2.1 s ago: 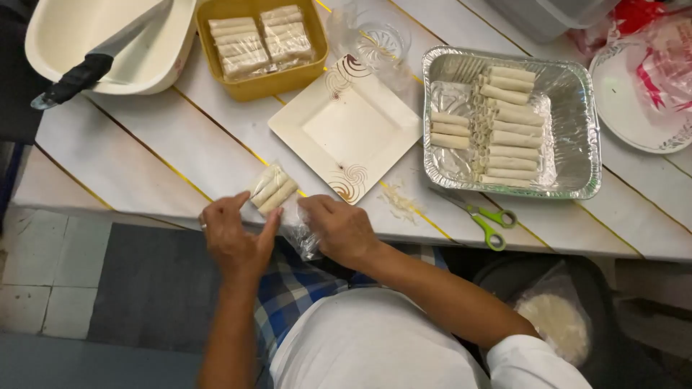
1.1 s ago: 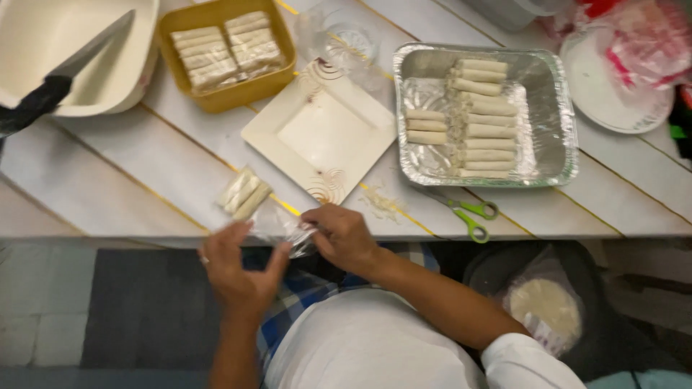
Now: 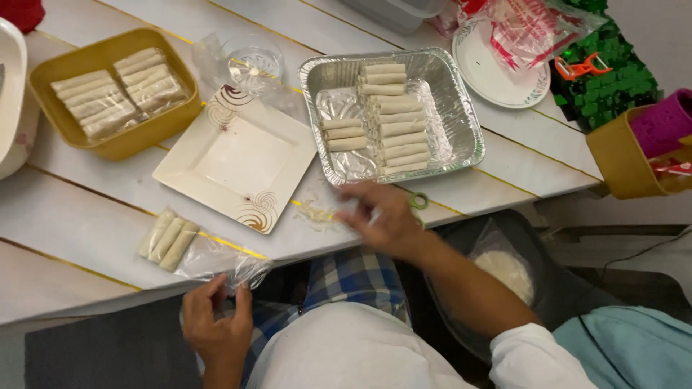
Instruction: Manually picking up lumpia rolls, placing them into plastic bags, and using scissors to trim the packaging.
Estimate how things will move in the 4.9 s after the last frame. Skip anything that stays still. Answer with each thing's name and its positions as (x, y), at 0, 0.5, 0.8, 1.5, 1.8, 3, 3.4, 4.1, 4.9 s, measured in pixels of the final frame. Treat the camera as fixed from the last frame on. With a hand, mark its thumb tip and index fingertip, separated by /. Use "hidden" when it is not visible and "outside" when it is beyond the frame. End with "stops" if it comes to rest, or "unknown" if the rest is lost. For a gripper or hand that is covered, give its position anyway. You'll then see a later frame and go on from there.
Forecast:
clear plastic bag of lumpia rolls: (192, 252) (199, 218) stops
left hand: (240, 283)/(223, 278) (267, 286)/(233, 270) (239, 259)/(208, 239) (343, 112)/(346, 100) (340, 116)/(340, 106) (345, 100)/(350, 95) (360, 116)/(366, 120) (365, 119)/(369, 124) (344, 116)/(349, 106)
right hand: (338, 216)/(339, 191) (432, 154)/(440, 134) (465, 158)/(474, 147) (465, 161)/(474, 155) (461, 159)/(469, 153) stops

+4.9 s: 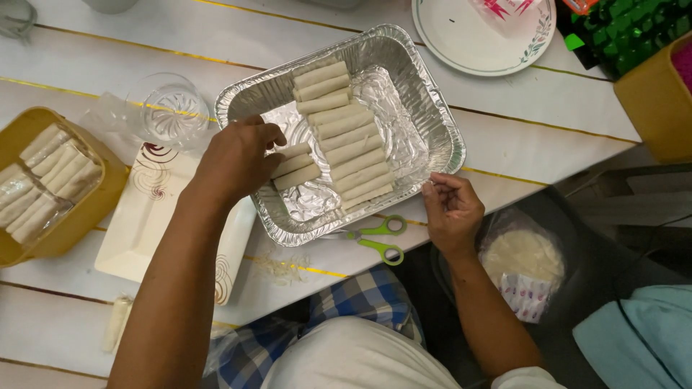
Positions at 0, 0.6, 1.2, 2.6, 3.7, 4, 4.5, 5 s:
lumpia roll: (294, 164) (294, 164) (294, 164) hidden (289, 184) (281, 202) (263, 225) (257, 247)
left hand: (275, 160)/(279, 145) (286, 166)/(287, 161) (289, 166)/(295, 160) (302, 187)/(310, 161) (299, 194)/(286, 164) (300, 208)/(282, 184) (282, 227)/(268, 208) (280, 247)/(262, 232)
right hand: (425, 184)/(433, 172) (427, 184)/(434, 173) (426, 184)/(434, 175) (426, 185)/(434, 176) (426, 186)/(436, 176) (429, 187)/(438, 177) (426, 189)/(436, 178) (439, 192)/(448, 184)

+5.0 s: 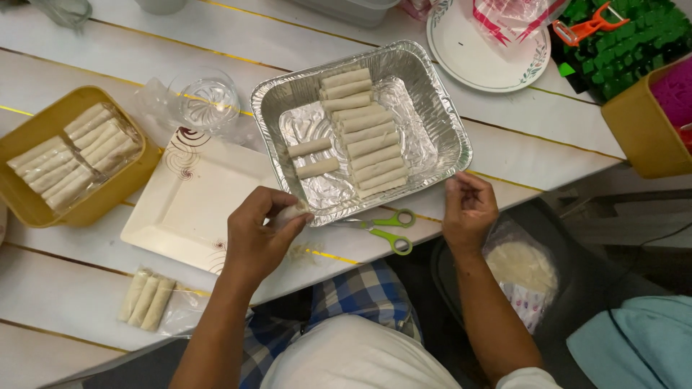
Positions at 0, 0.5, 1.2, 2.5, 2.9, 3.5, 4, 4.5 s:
lumpia roll: (287, 216) (276, 229) (271, 249) (271, 262) (274, 268) (277, 271) stops
green-handled scissors: (370, 226) (370, 226) (377, 231) (360, 279) (336, 286) stops
left hand: (308, 217)/(294, 201) (293, 229)/(276, 211) (281, 253)/(267, 231) (289, 264)/(273, 246) (293, 270)/(279, 253) (294, 274)/(282, 254) (298, 274)/(288, 256) (298, 272)/(288, 256)
right hand: (452, 180)/(460, 173) (410, 228)/(412, 210) (402, 245)/(397, 223) (374, 323)/(362, 289) (349, 326)/(336, 299) (344, 329)/(329, 301) stops

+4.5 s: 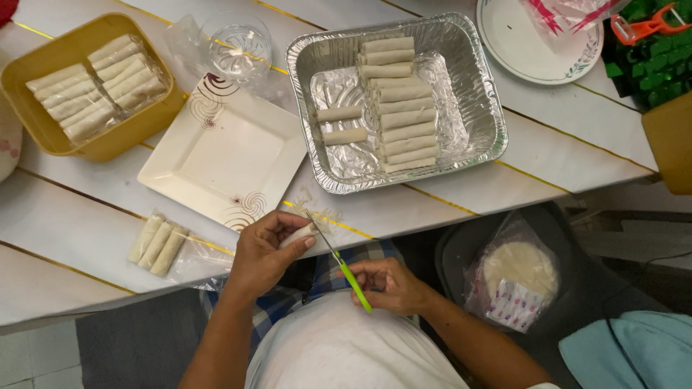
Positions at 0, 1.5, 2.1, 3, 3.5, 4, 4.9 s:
green-handled scissors: (341, 263) (347, 264) (339, 264) (337, 264) (337, 264) (371, 237) (404, 200)
right hand: (353, 301)/(341, 276) (354, 306)/(346, 278) (348, 304)/(335, 277) (344, 303)/(332, 277) (345, 300)/(334, 277) (394, 263)/(391, 239) (430, 212)/(427, 202)

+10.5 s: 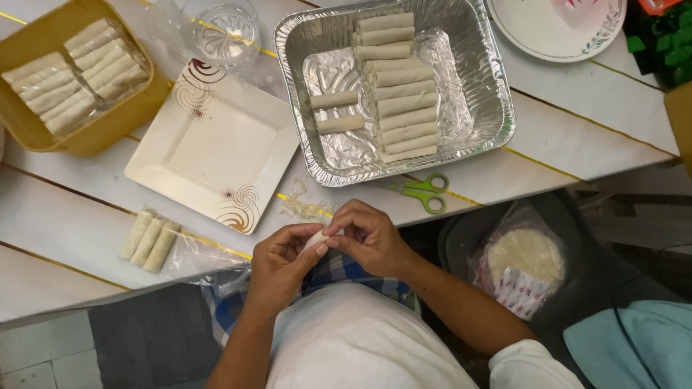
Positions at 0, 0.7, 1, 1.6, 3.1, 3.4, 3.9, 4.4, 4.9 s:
lumpia roll: (315, 241) (311, 238) (310, 240) (299, 241) (292, 244) (288, 245) (298, 241) (302, 241) (304, 241)
green-handled scissors: (404, 187) (404, 187) (404, 187) (404, 187) (407, 212) (415, 220) (353, 251) (344, 249) (345, 247)
left hand: (329, 246)/(321, 225) (318, 242)/(312, 222) (318, 246)/(310, 224) (305, 242)/(302, 225) (295, 241)/(292, 223) (291, 240)/(290, 223) (301, 246)/(298, 228) (309, 244)/(305, 225) (310, 245)/(304, 227)
right hand: (327, 238)/(326, 232) (329, 237)/(329, 226) (328, 237)/(327, 230) (432, 211)/(437, 194) (434, 218)/(426, 201) (435, 229)/(427, 211) (373, 281)/(363, 245) (364, 277)/(353, 243) (364, 277)/(354, 240)

